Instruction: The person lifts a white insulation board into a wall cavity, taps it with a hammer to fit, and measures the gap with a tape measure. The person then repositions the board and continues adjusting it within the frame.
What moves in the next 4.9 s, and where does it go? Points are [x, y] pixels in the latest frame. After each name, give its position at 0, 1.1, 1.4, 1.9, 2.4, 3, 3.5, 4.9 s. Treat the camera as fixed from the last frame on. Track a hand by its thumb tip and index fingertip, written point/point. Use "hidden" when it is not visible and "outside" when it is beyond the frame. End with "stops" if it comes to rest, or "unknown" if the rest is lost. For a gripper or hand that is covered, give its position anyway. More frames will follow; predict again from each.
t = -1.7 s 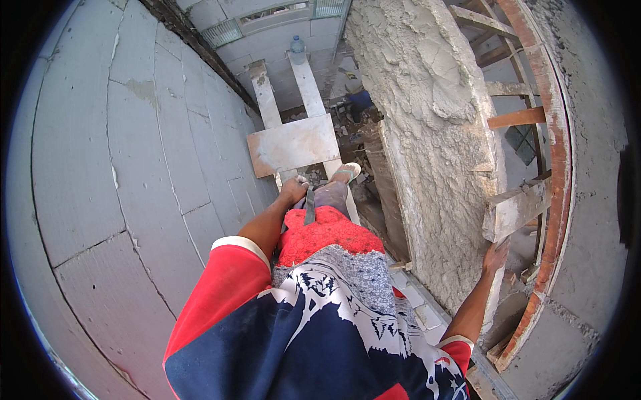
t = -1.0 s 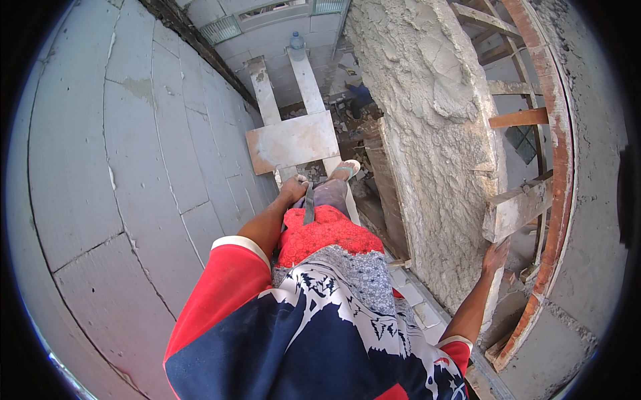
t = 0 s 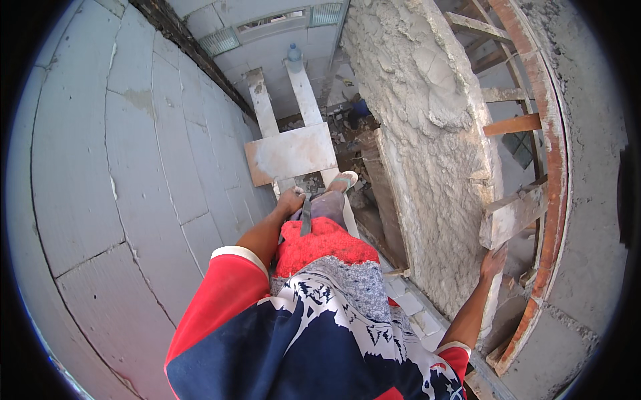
metal trowel with dark handle: [306, 211] [307, 212] [307, 211] [290, 208] [290, 193] [309, 198] [309, 200] [412, 255]
left hand: [304, 195]/[301, 193] [305, 196]/[301, 193] [304, 195]/[302, 193] [299, 191]/[295, 187] [310, 179]/[307, 174] [324, 184]/[320, 178] [306, 192]/[301, 186] [427, 49]/[436, 45]
right hand: [493, 247]/[507, 242] [494, 246]/[507, 243] [493, 247]/[507, 243] [487, 246]/[503, 244] [486, 244]/[503, 244] [481, 242]/[503, 241] [482, 241]/[505, 238] [394, 252]/[404, 262]

